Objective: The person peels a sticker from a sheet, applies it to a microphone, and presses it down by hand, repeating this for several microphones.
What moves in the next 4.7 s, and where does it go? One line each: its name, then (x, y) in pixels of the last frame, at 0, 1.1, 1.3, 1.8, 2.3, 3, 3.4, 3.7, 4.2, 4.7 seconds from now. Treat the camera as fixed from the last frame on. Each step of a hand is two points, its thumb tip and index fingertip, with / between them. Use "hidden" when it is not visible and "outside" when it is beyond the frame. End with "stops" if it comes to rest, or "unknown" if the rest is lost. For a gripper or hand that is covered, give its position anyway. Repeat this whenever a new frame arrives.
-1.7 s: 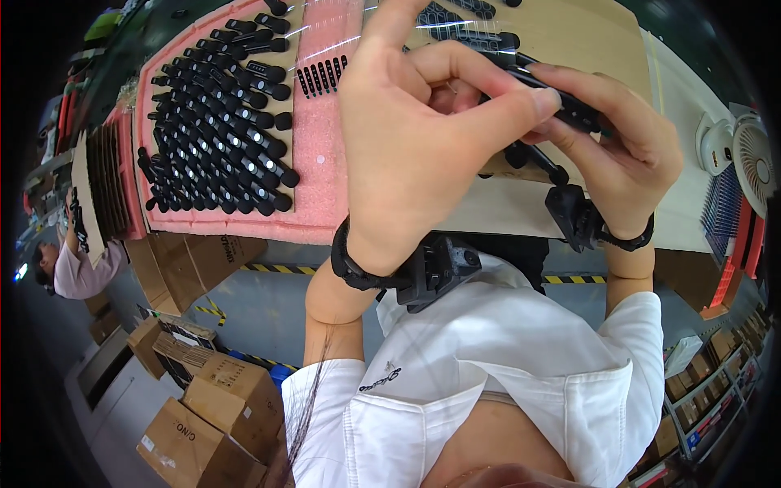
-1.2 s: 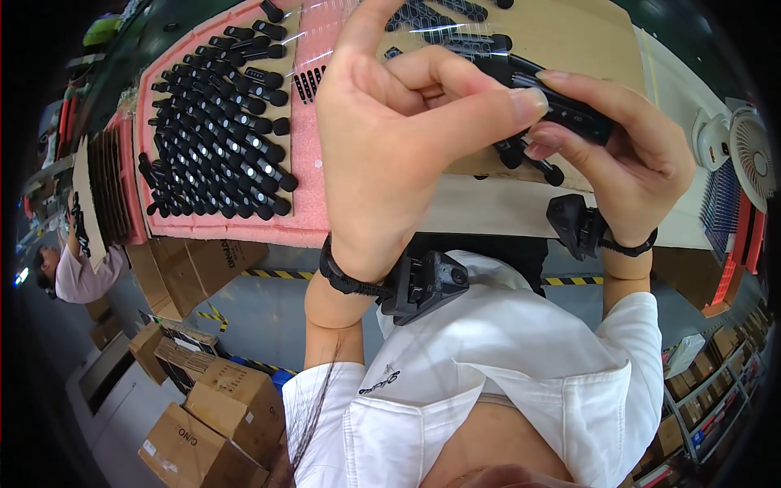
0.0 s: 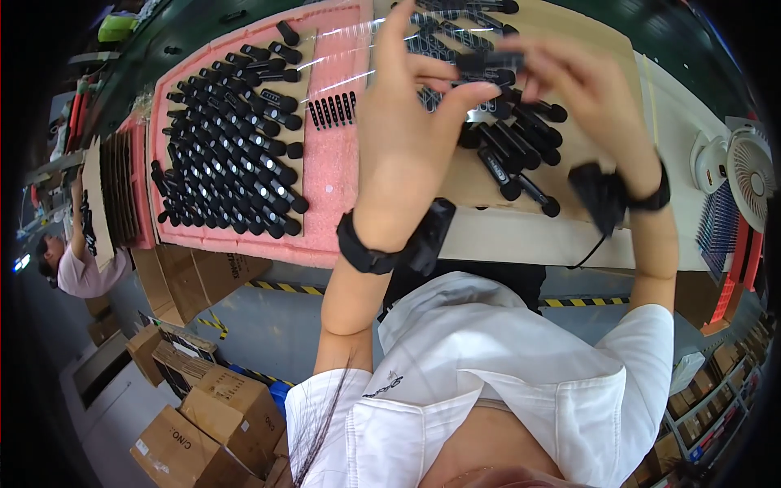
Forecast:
black microphone: hidden (535, 82) (535, 85) (566, 113) (559, 116) (544, 171) (556, 184) (562, 185) (520, 166) (497, 30)
black strip sticker: hidden (449, 152) (449, 157) (505, 186) (500, 189) (550, 185) (565, 193) (574, 194) hidden hidden
black strip sticker: hidden hidden hidden (460, 74) (454, 71) (541, 58) (552, 60) (573, 64) (545, 66) (503, 82)
right hand: (537, 55)/(515, 42) (532, 90)/(528, 76) (536, 87)/(531, 69) (554, 114)/(545, 87) (544, 122)/(545, 92) (542, 193)/(545, 140) (547, 206)/(559, 153) (550, 203)/(561, 152) (537, 187)/(529, 143) (532, 33)/(521, 25)

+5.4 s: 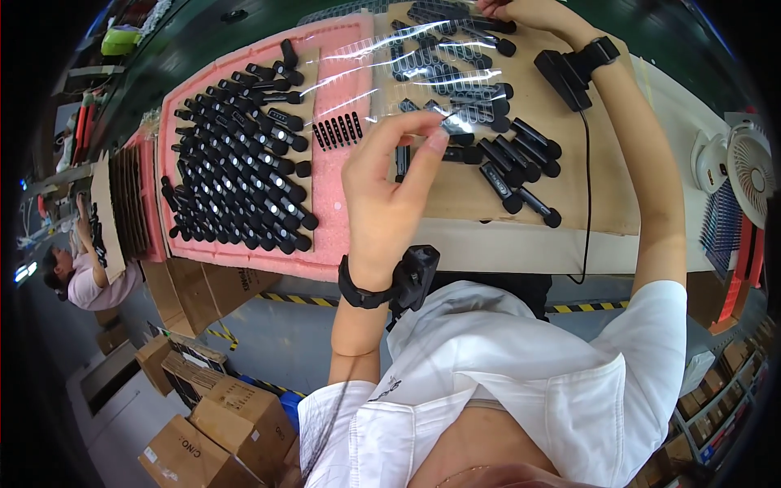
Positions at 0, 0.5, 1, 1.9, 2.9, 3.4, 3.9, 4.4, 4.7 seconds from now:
black microphone: hidden (536, 9) (541, 91) (510, 161) (513, 181) (514, 193) (518, 208) (490, 178) (476, 133)
black strip sticker: (455, 124) (460, 147) (481, 180) (534, 190) (537, 217) (525, 199) (532, 213) hidden hidden
left hand: (438, 137)/(434, 120) (446, 159)/(436, 145) (460, 184)/(435, 188) (486, 187)/(472, 197) (486, 196)/(469, 204) (480, 186)/(460, 199) (490, 205)/(459, 221) (487, 188)/(477, 174) (468, 137)/(456, 118)
right hand: (490, 18)/(485, 11) (545, 14)/(534, 3) (532, 103)/(535, 70) (531, 171)/(529, 139) (525, 208)/(542, 165) (522, 212)/(532, 168) (522, 220)/(531, 177) (520, 194)/(515, 160) (510, 126)/(496, 107)

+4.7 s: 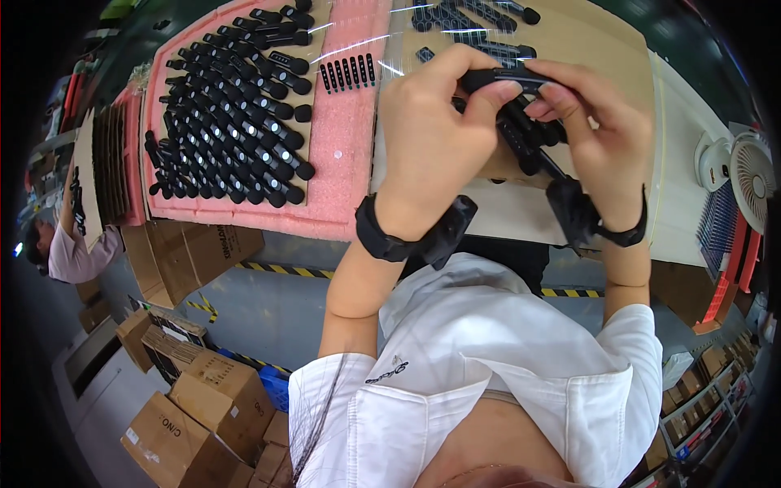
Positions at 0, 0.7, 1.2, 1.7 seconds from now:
left hand: (499, 84)/(487, 63) (356, 78)/(354, 59) (371, 64)/(370, 53) (356, 86)/(354, 75)
right hand: (544, 79)/(532, 57) outside (404, 55)/(375, 25) (446, 47)/(415, 0)

